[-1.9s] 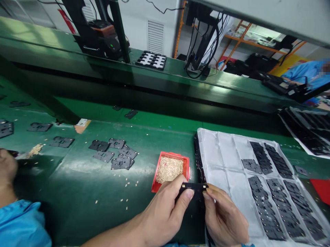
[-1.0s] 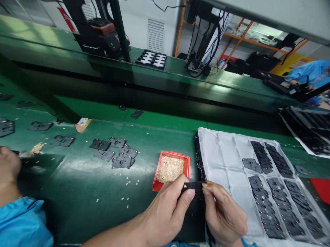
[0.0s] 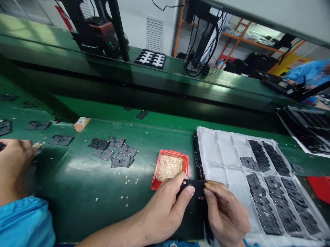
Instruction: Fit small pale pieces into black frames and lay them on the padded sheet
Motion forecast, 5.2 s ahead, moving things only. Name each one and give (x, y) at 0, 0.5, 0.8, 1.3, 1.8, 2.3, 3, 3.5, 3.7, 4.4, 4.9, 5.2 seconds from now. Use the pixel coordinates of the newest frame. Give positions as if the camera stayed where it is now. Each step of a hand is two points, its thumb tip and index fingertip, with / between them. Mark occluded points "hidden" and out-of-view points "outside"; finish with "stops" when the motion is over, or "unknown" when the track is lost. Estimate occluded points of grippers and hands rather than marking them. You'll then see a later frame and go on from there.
black plastic frame: (195, 188) (187, 174) (175, 161) (184, 171) (188, 175) (190, 176) (190, 177) stops
left hand: (193, 186)/(187, 198) (188, 172)/(184, 183) (175, 160)/(176, 165) (177, 177)/(178, 182) (182, 181)/(186, 186) (184, 182)/(187, 187) (184, 183)/(186, 189) (185, 183)/(188, 187) (184, 184)/(188, 188) (186, 183)/(189, 191) stops
right hand: (207, 192)/(207, 189) (199, 174)/(194, 176) (196, 169)/(196, 168) (186, 175)/(178, 174) (188, 179)/(178, 179) (191, 179)/(182, 182) (191, 178)/(182, 180) (191, 180)/(182, 183) (191, 180)/(181, 182) (192, 182)/(183, 185) stops

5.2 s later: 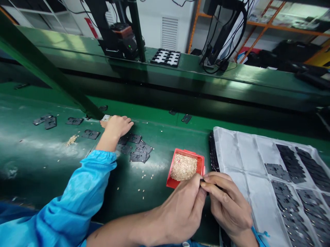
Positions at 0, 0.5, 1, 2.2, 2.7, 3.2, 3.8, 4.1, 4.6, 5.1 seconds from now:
black plastic frame: (208, 182) (209, 183) (211, 191) (210, 173) (201, 177) (202, 182) (199, 184) (199, 186) (198, 188) (196, 190)
left hand: (206, 187)/(209, 194) (204, 189)/(209, 194) (200, 185)/(198, 199) (179, 166)/(187, 169) (199, 175)/(197, 189) (200, 179)/(195, 191) (192, 175)/(187, 189) (191, 181)/(188, 195) (190, 180)/(189, 195) (186, 182)/(185, 197)
right hand: (211, 186)/(201, 186) (214, 187)/(202, 189) (211, 192)/(208, 193) (214, 178)/(208, 170) (211, 176)/(203, 174) (212, 178)/(203, 178) (207, 182)/(202, 178) (208, 184)/(203, 181) (207, 187)/(202, 185) (203, 190)/(199, 185)

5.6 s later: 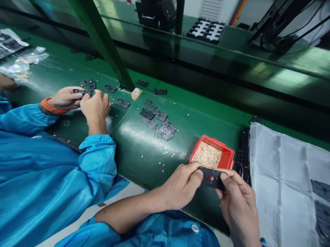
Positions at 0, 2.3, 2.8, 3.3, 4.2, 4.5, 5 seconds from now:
black plastic frame: (212, 178) hidden hidden hidden (164, 140) stops
black plastic frame: (160, 91) (160, 91) (180, 95) (257, 126) (293, 193) (285, 190) (261, 173)
left hand: (202, 170)/(198, 183) (217, 152)/(240, 156) (179, 96)/(176, 91) (224, 130)/(217, 134) (254, 189)/(240, 194) (248, 186)/(232, 191) (235, 171)/(228, 175)

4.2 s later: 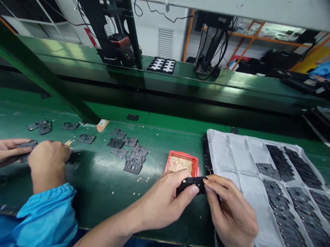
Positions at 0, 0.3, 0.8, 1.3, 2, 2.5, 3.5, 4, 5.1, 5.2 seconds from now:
black plastic frame: (193, 185) (192, 184) (184, 176) (176, 170) (181, 179) (181, 180) (181, 167) (177, 171) (175, 184) (175, 185)
left hand: (199, 189)/(194, 197) (197, 187)/(188, 197) (190, 177)/(188, 183) (181, 176)/(185, 180) (188, 189)/(188, 192) (191, 191)/(189, 194) (183, 173)/(182, 180) (177, 171)/(177, 180) (176, 174)/(174, 189) (176, 175)/(174, 189)
right hand: (210, 189)/(205, 186) (207, 187)/(202, 184) (210, 184)/(206, 187) (188, 172)/(181, 172) (196, 181)/(183, 181) (195, 182)/(184, 185) (193, 168)/(192, 168) (193, 173)/(189, 165) (193, 187)/(188, 174) (192, 187)/(188, 174)

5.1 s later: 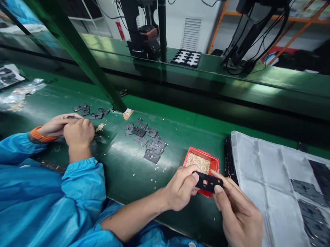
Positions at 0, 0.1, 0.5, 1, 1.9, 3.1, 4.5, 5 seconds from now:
black plastic frame: (208, 183) (208, 183) (206, 182) (206, 184) (209, 187) (191, 187) (148, 154) (150, 153)
left hand: (200, 172)/(195, 185) (200, 172)/(195, 185) (198, 172)/(196, 185) (198, 172)/(192, 188) (200, 180)/(197, 194) (181, 178)/(178, 191) (150, 159)/(151, 152) (142, 155)/(146, 146)
right hand: (216, 188)/(211, 174) (215, 188)/(210, 174) (214, 187)/(210, 173) (215, 186)/(208, 181) (218, 183)/(209, 184) (199, 182)/(193, 179) (153, 158)/(153, 152) (153, 156)/(155, 151)

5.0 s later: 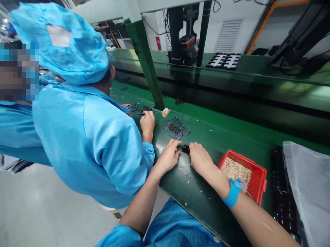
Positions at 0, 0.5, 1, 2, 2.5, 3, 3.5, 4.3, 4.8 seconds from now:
bunch of black frames: (177, 128) (180, 128) (188, 128) (193, 143) (202, 144) (200, 150) (191, 156) (188, 159) (266, 198)
small stack of black frames: hidden hidden (179, 137) (185, 153) (190, 164) (188, 166) hidden hidden hidden
left hand: (178, 149)/(182, 142) (175, 133)/(175, 125) (176, 132)/(173, 134) (182, 153)/(181, 151) (184, 165)/(189, 160) (184, 172)/(184, 170) (182, 154)/(184, 153) (188, 162)/(192, 160) (242, 192)/(246, 185)
right hand: (187, 152)/(188, 149) (181, 133)/(183, 128) (187, 132)/(189, 127) (199, 146)/(192, 139) (208, 148)/(201, 144) (208, 155)/(199, 151) (202, 157)/(196, 156) (194, 159)/(191, 156) (244, 207)/(230, 188)

